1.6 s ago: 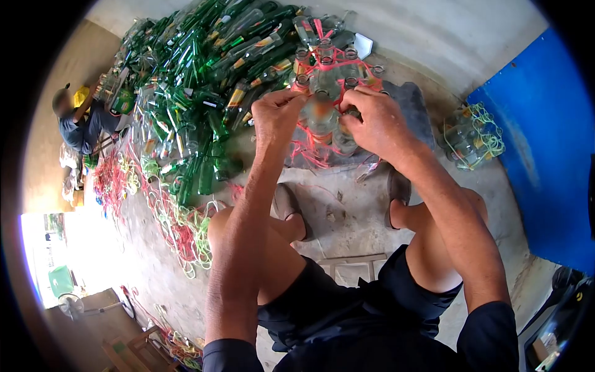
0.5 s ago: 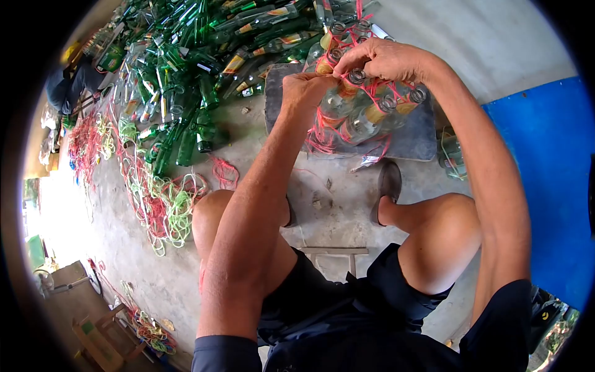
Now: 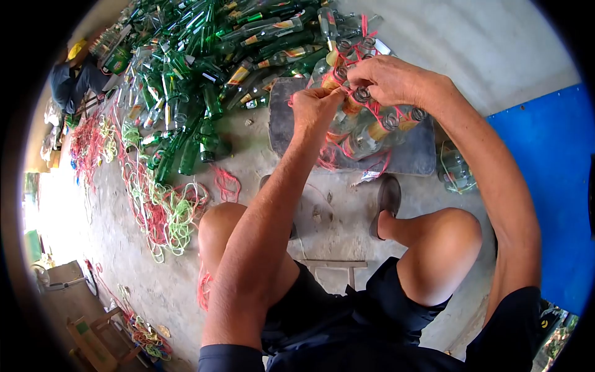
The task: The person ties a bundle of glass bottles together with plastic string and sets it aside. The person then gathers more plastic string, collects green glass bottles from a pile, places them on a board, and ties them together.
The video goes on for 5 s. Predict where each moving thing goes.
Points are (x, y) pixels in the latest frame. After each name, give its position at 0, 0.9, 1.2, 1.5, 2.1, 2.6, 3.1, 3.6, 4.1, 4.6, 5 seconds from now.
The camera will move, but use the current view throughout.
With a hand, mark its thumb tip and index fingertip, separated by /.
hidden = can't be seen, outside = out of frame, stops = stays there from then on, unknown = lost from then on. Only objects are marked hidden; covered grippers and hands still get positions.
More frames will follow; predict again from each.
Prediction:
left hand: (343, 91)/(341, 95) (349, 89)/(350, 92) (345, 88)/(353, 94) (350, 85)/(357, 90) (348, 85)/(357, 88) (347, 85)/(357, 88) (341, 91)/(344, 98) (340, 92)/(340, 93) (342, 92)/(343, 90) (332, 92)/(335, 94) (335, 95)/(337, 95)
right hand: (375, 88)/(366, 85) (381, 70)/(388, 68) (383, 58)/(387, 56) (383, 54)/(384, 50) (376, 44)/(384, 48) (375, 49)/(377, 54) (391, 57)/(387, 57) (377, 107)/(379, 98) (377, 107)/(378, 100) (369, 106)/(373, 93) (369, 106)/(373, 94)

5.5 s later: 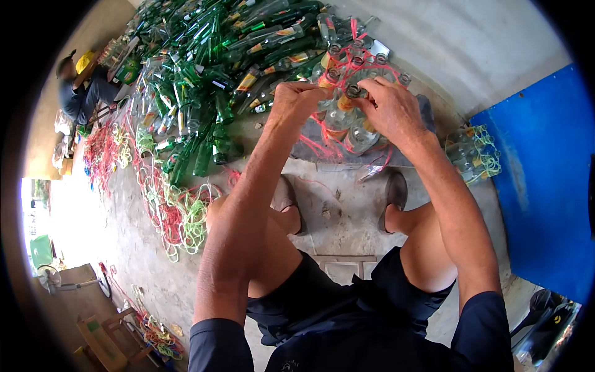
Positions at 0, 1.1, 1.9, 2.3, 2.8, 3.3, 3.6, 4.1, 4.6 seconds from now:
bundle of clear glass bottles tied with red string: (358, 102) (352, 105) (346, 104) (360, 102) (367, 100) (371, 100) (370, 100) (366, 100) (365, 100)
left hand: (327, 91)/(331, 92) (329, 94)/(324, 94) (329, 93)/(321, 101) (337, 98)/(339, 98) (362, 112)/(364, 113) (362, 115)/(364, 117) (359, 115)/(362, 119) (355, 120)/(357, 124) (340, 108)/(338, 112)
right hand: (360, 100)/(365, 91) (376, 117)/(383, 97) (367, 115)/(376, 110) (382, 112)/(391, 104) (403, 108)/(410, 98) (392, 108)/(403, 115) (357, 108)/(361, 129) (354, 106)/(354, 115) (359, 104)/(363, 113)

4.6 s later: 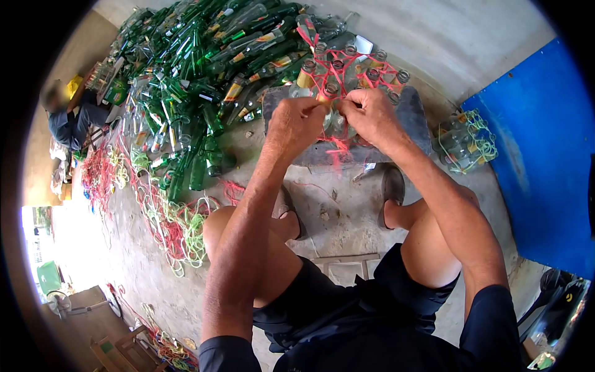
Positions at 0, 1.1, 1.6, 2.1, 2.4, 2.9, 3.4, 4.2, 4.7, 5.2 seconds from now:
left hand: (321, 109)/(320, 114) (341, 96)/(340, 88) (340, 88)/(338, 82) (341, 86)/(338, 83) (340, 86)/(337, 83) (341, 85)/(336, 78) (344, 87)/(341, 83) (344, 87)/(341, 81) (344, 88)/(343, 82) (337, 91)/(343, 92)
right hand: (340, 104)/(345, 112) (349, 88)/(356, 99) (357, 83)/(360, 92) (355, 77)/(361, 85) (353, 75)/(360, 84) (356, 66)/(363, 77) (359, 64)/(363, 71) (380, 96)/(383, 98) (359, 107)/(360, 105) (352, 88)/(351, 84)

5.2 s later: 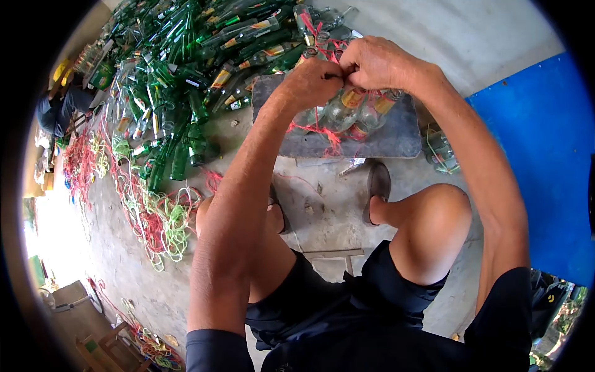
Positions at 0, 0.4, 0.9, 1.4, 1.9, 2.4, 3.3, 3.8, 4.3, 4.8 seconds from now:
bundle of clear glass bottles tied with red string: (349, 96) (347, 95) (350, 95) (353, 95) (351, 93) (355, 93) (357, 94) (371, 100) (380, 114) (374, 115)
left hand: (339, 82)/(344, 84) (349, 89)/(348, 82) (351, 85)/(350, 78) (351, 85)/(351, 79) (353, 85)/(351, 79) (350, 87)/(347, 81) (347, 86)/(347, 80) (353, 90)/(354, 86) (372, 111)/(375, 105) (298, 116)/(294, 116)
right hand: (355, 80)/(355, 76) (354, 79)/(367, 78) (377, 79)/(379, 78) (381, 96)/(384, 98) (379, 105)/(384, 97) (382, 99)/(374, 85) (377, 95)/(373, 90) (387, 101)/(389, 99) (406, 117)/(408, 115) (405, 124)/(408, 118)

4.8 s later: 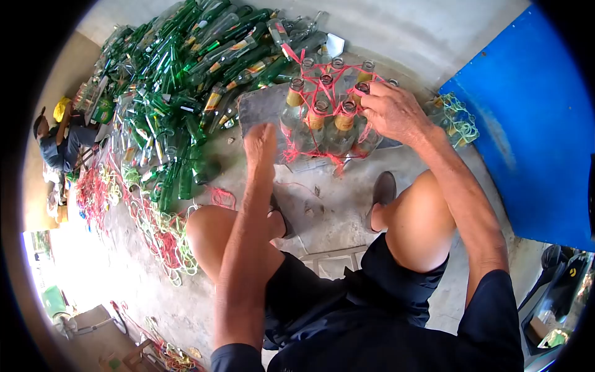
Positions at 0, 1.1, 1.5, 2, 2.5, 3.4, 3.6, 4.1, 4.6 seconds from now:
bundle of clear glass bottles tied with red string: (335, 112) (369, 115) (436, 119) (463, 153) (445, 163) (436, 155) stops
left hand: (274, 126)/(272, 126) (324, 139)/(334, 140) (393, 129)/(397, 136) (425, 154)/(424, 164) (410, 162)/(407, 171) (404, 154)/(405, 159) stops
right hand: (367, 113)/(369, 107) (405, 108)/(412, 102) (482, 121)/(487, 120) (498, 164)/(500, 163) (470, 169)/(472, 166) (457, 163)/(460, 164) (458, 167)/(461, 167) (454, 175)/(456, 174) (454, 171)/(456, 169)

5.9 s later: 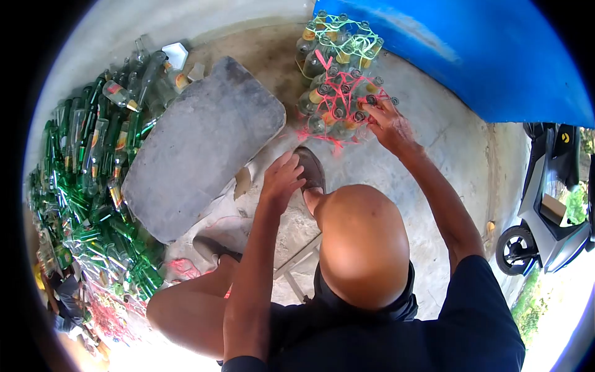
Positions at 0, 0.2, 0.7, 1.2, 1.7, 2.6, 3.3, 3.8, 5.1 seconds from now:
bundle of clear glass bottles tied with red string: (342, 110) (341, 108) (346, 110) (345, 110) (343, 106) (341, 102) (336, 98) stops
loose tangle of pink-red plastic string: (238, 288) (238, 288) (238, 288) (238, 288) (238, 288) (238, 288) (238, 288) (238, 288) (226, 323)
left hand: (294, 167)/(294, 155) (283, 180)/(282, 167) (236, 229)/(241, 211) (233, 244)/(240, 225) (235, 248)/(242, 231) (242, 249)/(247, 234) (220, 264)/(227, 243) (157, 352)/(157, 344) (208, 300)/(201, 297)
right hand: (372, 124)/(364, 105) (376, 125)/(374, 105) (362, 138)/(369, 129) (369, 128)/(363, 130) (373, 126)/(378, 134) (383, 104)/(389, 106) (415, 130)/(412, 127) (389, 140)/(387, 132) (232, 179)/(233, 156)

